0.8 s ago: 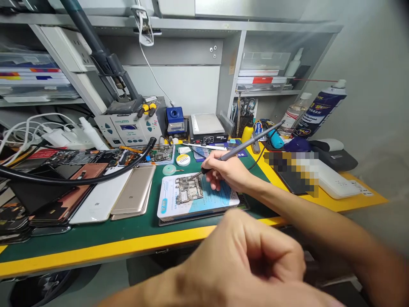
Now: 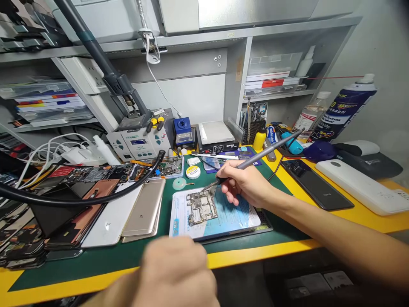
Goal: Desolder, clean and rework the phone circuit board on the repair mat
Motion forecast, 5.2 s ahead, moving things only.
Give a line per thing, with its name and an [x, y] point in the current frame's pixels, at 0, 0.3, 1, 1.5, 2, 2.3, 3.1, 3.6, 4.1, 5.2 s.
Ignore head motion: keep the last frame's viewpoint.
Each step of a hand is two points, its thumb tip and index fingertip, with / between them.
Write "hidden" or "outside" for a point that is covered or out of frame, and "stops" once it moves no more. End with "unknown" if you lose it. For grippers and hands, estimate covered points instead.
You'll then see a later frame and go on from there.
grey soldering iron with black grip: [246, 164] [246, 163] [237, 164] [237, 166] [242, 185] [237, 189] [235, 194] [235, 196] [235, 197] [244, 175]
right hand: [214, 177]/[222, 177] [215, 172]/[218, 175] [212, 177]/[222, 179] [209, 180]/[220, 178] [215, 192]/[215, 192] [214, 195]/[212, 194] [215, 197]/[211, 195] [214, 199]/[208, 197] [215, 200]/[208, 198] [219, 183]/[225, 185]

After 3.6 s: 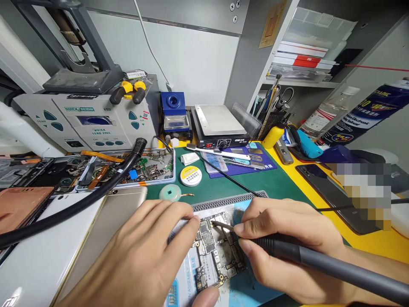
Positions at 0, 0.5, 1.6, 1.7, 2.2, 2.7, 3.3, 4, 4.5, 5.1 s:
grey soldering iron with black grip: [300, 255] [298, 255] [317, 213] [318, 215] [337, 249] [322, 273] [327, 278] [330, 287] [304, 236] [310, 240]
left hand: [199, 261]/[203, 230] [198, 263]/[201, 230] [197, 262]/[200, 222] [196, 262]/[200, 221] [201, 262]/[203, 223] [200, 257]/[203, 223] [201, 260]/[204, 226] [204, 259]/[202, 227] [228, 285]/[183, 250] [202, 264]/[209, 211]
right hand: [242, 242]/[242, 249] [243, 243]/[242, 252] [253, 215]/[268, 222] [256, 219]/[271, 226] [260, 235]/[271, 244] [248, 252]/[255, 254] [249, 255]/[257, 261] [250, 260]/[255, 265] [254, 219]/[267, 233] [254, 228]/[274, 242]

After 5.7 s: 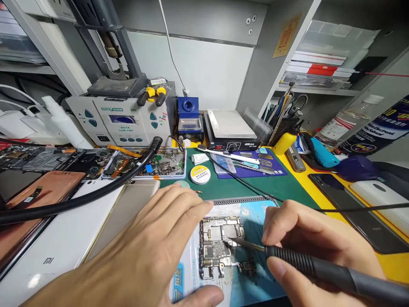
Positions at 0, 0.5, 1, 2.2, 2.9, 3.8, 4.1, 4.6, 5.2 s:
grey soldering iron with black grip: [348, 280] [323, 286] [300, 292] outside outside outside outside outside outside
left hand: [201, 264]/[214, 216] [187, 263]/[206, 225] [197, 258]/[211, 222] [197, 254]/[205, 220] [193, 258]/[206, 223] [197, 255]/[206, 225] [196, 254]/[203, 222] [196, 256]/[204, 223] [196, 255]/[207, 224]

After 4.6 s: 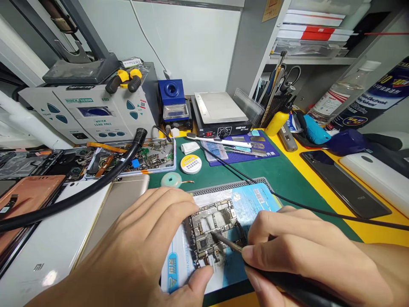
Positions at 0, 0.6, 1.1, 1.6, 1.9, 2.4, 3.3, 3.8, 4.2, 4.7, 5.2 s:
grey soldering iron with black grip: [318, 293] [321, 295] [323, 303] [327, 302] [328, 303] [327, 302] [308, 199] [300, 193] [297, 203] [298, 210] [318, 198]
left hand: [189, 244]/[195, 212] [189, 243]/[197, 213] [190, 242]/[196, 213] [191, 242]/[199, 213] [190, 241]/[196, 212] [192, 243]/[198, 212] [196, 242]/[198, 212] [198, 247]/[198, 215] [199, 251]/[200, 218] [198, 248]/[202, 217] [193, 243]/[200, 220]
right hand: [256, 250]/[250, 265] [259, 256]/[255, 276] [260, 257]/[256, 279] [260, 256]/[261, 278] [257, 259]/[259, 276] [259, 257]/[259, 278] [251, 223]/[260, 216] [249, 220]/[258, 218] [248, 231]/[257, 230] [248, 240]/[261, 242] [259, 221]/[270, 216]

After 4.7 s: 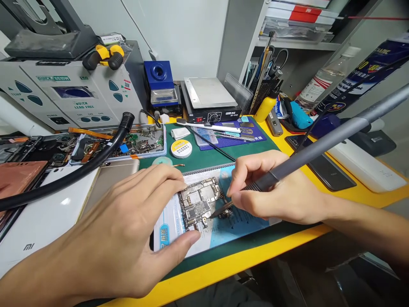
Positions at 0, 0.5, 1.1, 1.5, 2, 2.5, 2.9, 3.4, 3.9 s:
grey soldering iron with black grip: [275, 176] [291, 163] [338, 242] [332, 243] [322, 256] [287, 269] [283, 271] [279, 265] [280, 266]
left hand: [188, 219]/[191, 192] [183, 214]/[189, 194] [183, 212]/[187, 198] [185, 213]/[187, 198] [191, 217]/[187, 197] [190, 222]/[187, 193] [191, 222]/[201, 193] [194, 222]/[199, 197] [193, 223]/[201, 202]
right hand: [232, 207]/[242, 205] [242, 190]/[251, 184] [256, 231]/[261, 242] [254, 230]/[253, 238] [254, 233]/[252, 258] [247, 231]/[252, 256] [213, 275]/[246, 251] [241, 242]/[254, 271] [245, 241]/[261, 275]

